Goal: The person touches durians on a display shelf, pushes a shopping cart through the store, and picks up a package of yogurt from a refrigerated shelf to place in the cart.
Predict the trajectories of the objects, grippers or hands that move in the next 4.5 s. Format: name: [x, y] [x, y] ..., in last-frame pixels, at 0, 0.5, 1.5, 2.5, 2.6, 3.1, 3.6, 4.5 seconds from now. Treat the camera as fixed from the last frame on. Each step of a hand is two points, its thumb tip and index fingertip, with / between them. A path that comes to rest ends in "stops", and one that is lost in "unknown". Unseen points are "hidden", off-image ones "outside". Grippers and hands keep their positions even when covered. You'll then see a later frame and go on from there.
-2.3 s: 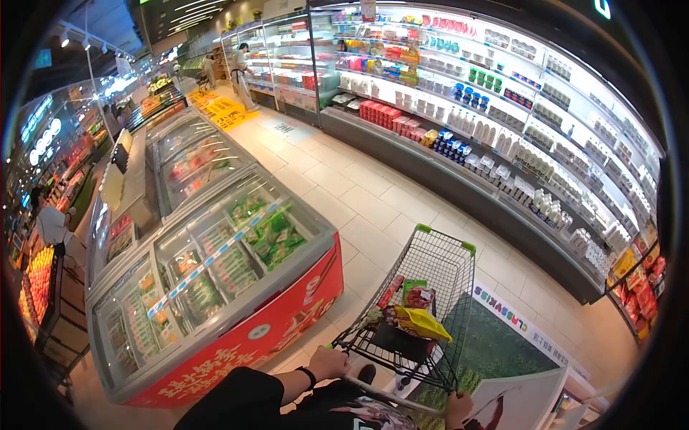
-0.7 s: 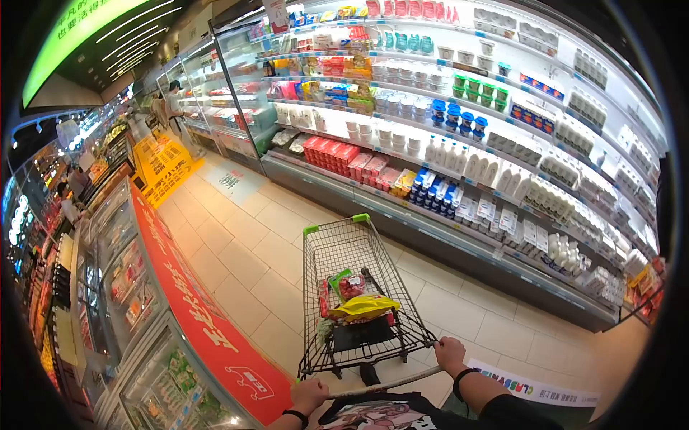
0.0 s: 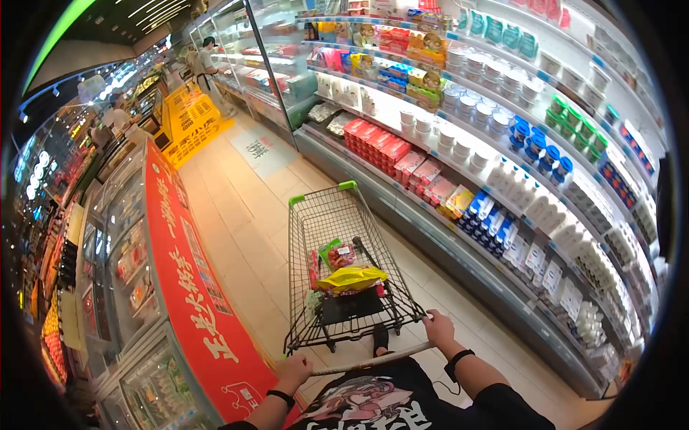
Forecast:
wire shopping cart with green corners: [342, 271] [327, 222] [325, 199] [324, 171] [321, 165] [309, 158] [291, 136] [281, 132]
red multipack of yogurt drinks: [313, 269] [298, 224] [298, 206] [285, 168] [285, 157] [323, 145] [322, 138] [375, 56]
yellow bag of potato chips: [350, 279] [338, 232] [330, 182] [330, 182] [330, 182] [316, 170] [296, 152] [280, 144]
left hand: [309, 362]/[305, 364] [311, 251]/[307, 255] [312, 216]/[299, 220] [283, 169]/[286, 176] [281, 159]/[284, 166] [322, 157]/[326, 161] [322, 144]/[326, 152] [312, 158]/[305, 162]
right hand: [424, 317]/[428, 314] [414, 259]/[411, 246] [402, 207]/[399, 200] [399, 192]/[396, 185] [395, 186]/[391, 180] [371, 167]/[372, 162] [341, 138]/[347, 138] [372, 54]/[380, 52]

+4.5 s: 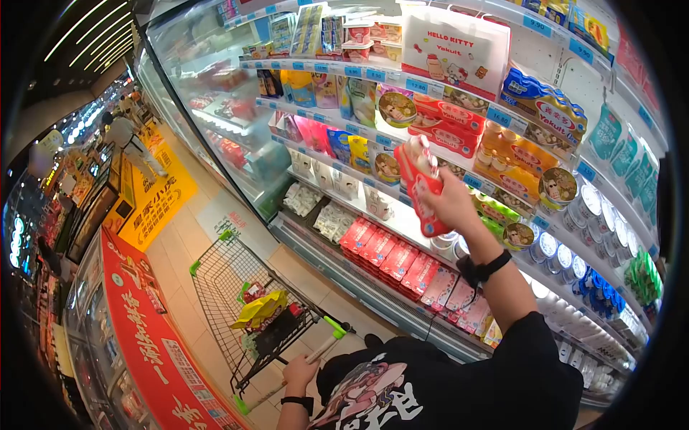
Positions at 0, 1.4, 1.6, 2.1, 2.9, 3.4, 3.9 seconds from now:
wire shopping cart with green corners: [258, 312] [239, 315] [240, 316] [229, 316] stops
red multipack of yogurt drinks: [422, 187] [444, 118] [442, 120] [435, 108] stops
yellow bag of potato chips: [259, 311] [249, 311] [249, 311] [249, 311] [245, 311] [255, 310] [249, 293]
left hand: [319, 361]/[309, 359] [311, 359]/[307, 358] [314, 360]/[310, 360] [288, 359]/[284, 358] [243, 380]/[239, 379] [247, 381]/[243, 382] [248, 380]/[243, 382]
right hand: [419, 192]/[431, 178] [442, 133]/[444, 117] [440, 134]/[444, 118] [340, 304]/[338, 295] [276, 307]/[268, 296] [271, 297]/[273, 294] [258, 274]/[265, 271]

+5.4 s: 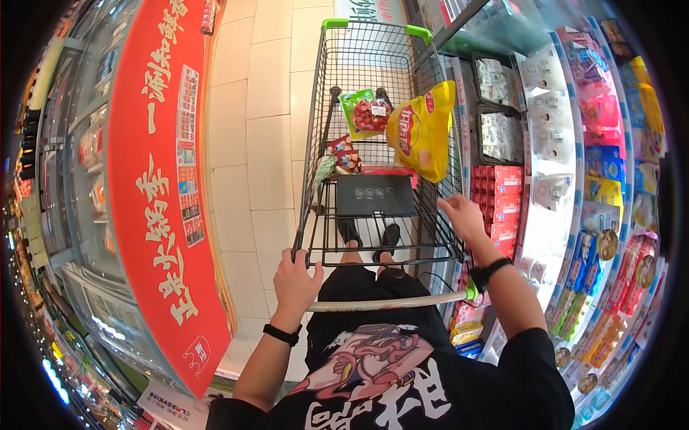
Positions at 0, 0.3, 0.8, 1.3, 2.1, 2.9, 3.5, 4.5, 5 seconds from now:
wire shopping cart with green corners: [377, 153] [375, 151] [382, 146] [396, 137] [303, 128] [261, 262] [291, 357] [318, 415] outside
yellow bag of potato chips: [422, 131] [422, 131] [425, 121] [425, 103] [318, 83] [243, 193] [250, 307] [292, 403] [302, 419]
left hand: [316, 264]/[305, 255] [317, 263]/[304, 255] [308, 251]/[296, 244] [294, 228]/[286, 228] [292, 267]/[282, 266] [342, 329]/[332, 329] [378, 363]/[370, 365] [375, 403]/[371, 404] [365, 417]/[371, 417]
right hand: [440, 203]/[448, 204] [466, 261]/[476, 253] [461, 270]/[467, 267] [464, 254]/[466, 248] [446, 186]/[444, 175] [386, 180]/[378, 164] [333, 254]/[329, 242] [270, 367]/[270, 366] [273, 400]/[269, 397]

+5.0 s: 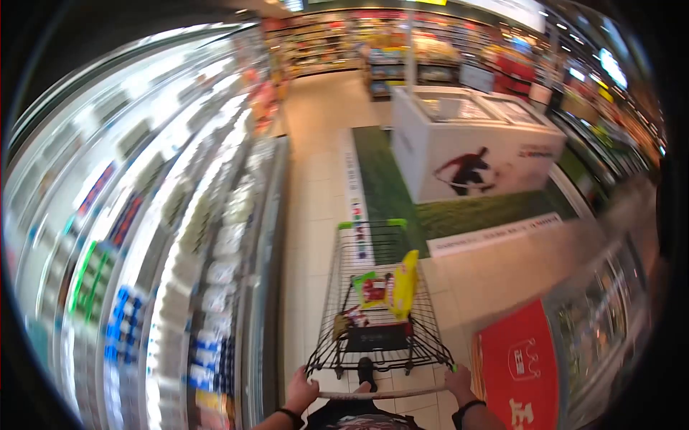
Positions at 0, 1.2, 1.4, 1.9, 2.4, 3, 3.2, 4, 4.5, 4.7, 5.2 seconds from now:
wire shopping cart with green corners: [377, 303] [369, 185] [363, 174] [351, 146] [350, 125] [344, 112] [344, 107] [352, 93] [358, 86] [362, 84] [373, 78]
yellow bag of potato chips: [404, 285] [388, 175] [379, 163] [367, 137] [361, 119] [356, 107] [356, 103] [361, 88] [367, 83] [370, 81] [381, 77]
left hand: [314, 381]/[305, 367] [311, 237]/[306, 231] [311, 226]/[309, 218] [310, 183]/[306, 182] [314, 151]/[307, 153] [312, 134]/[308, 135] [313, 128]/[309, 128] [326, 105]/[324, 105] [333, 94]/[331, 95] [337, 90]/[335, 90] [351, 82]/[351, 81]
right hand: [447, 371]/[451, 371] [415, 221]/[419, 225] [407, 208]/[411, 212] [391, 169]/[396, 171] [378, 140]/[381, 137] [371, 122]/[373, 123] [369, 118]/[371, 119] [372, 101]/[374, 103] [371, 96]/[374, 98] [373, 95]/[375, 97] [378, 88]/[382, 88]

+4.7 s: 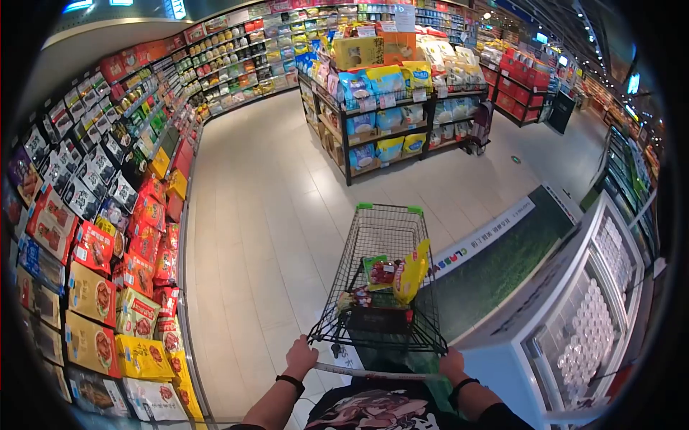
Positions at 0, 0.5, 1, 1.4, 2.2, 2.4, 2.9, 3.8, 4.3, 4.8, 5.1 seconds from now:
wire shopping cart with green corners: [385, 287] [402, 226] [421, 185] [435, 167] [478, 146] [487, 144] [504, 139] [529, 132] [535, 127] [536, 121] [537, 120]
yellow bag of potato chips: [411, 273] [427, 219] [444, 180] [455, 167] [494, 150] [502, 147] [518, 143] [540, 136] [545, 130] [546, 124] [548, 123]
left hand: [315, 350]/[308, 341] [343, 277]/[339, 265] [371, 217]/[369, 207] [385, 188]/[384, 181] [434, 153]/[435, 149] [446, 148]/[446, 145] [470, 138]/[470, 136] [504, 129]/[504, 127] [517, 125]/[516, 123] [522, 121]/[520, 119] [525, 120]/[523, 118]
right hand: [441, 356]/[444, 352] [442, 304]/[450, 292] [439, 250]/[448, 239] [438, 224]/[450, 216] [476, 182]/[483, 180] [485, 176]/[491, 176] [503, 167]/[508, 167] [530, 155]/[534, 156] [541, 153]/[544, 152] [546, 145]/[548, 145] [549, 146]/[551, 145]

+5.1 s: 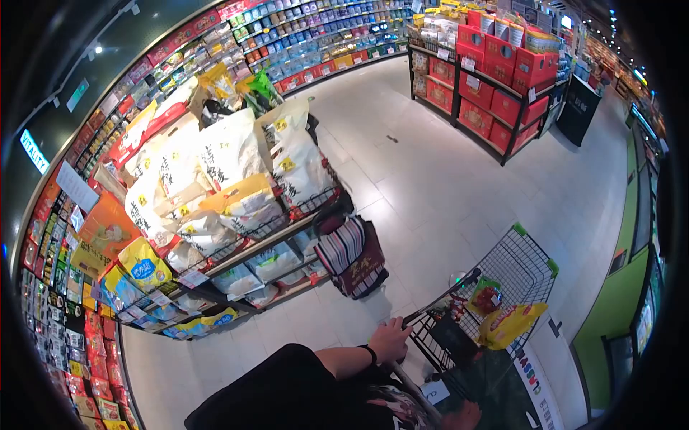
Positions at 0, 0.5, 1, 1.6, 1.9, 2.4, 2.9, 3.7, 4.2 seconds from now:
wire shopping cart with green corners: [482, 306] [519, 261] [550, 223] [573, 189] [584, 181] [600, 173] [608, 168] [620, 162] [626, 162]
yellow bag of potato chips: [511, 325] [544, 273] [571, 228] [588, 196] [596, 187] [610, 181] [618, 176] [629, 171] [633, 169]
left hand: [403, 345]/[409, 327] [455, 302]/[458, 287] [502, 245]/[502, 234] [536, 199]/[534, 191] [550, 185]/[548, 179] [568, 169]/[567, 166] [578, 157]/[578, 154] [596, 148]/[596, 146] [605, 147]/[605, 145]
right hand: [450, 415]/[469, 402] [505, 369]/[517, 356] [545, 312]/[554, 299] [573, 256]/[578, 249] [587, 236]/[590, 231] [604, 208]/[607, 206] [611, 193]/[613, 193] [621, 180]/[622, 182] [628, 177]/[629, 178]

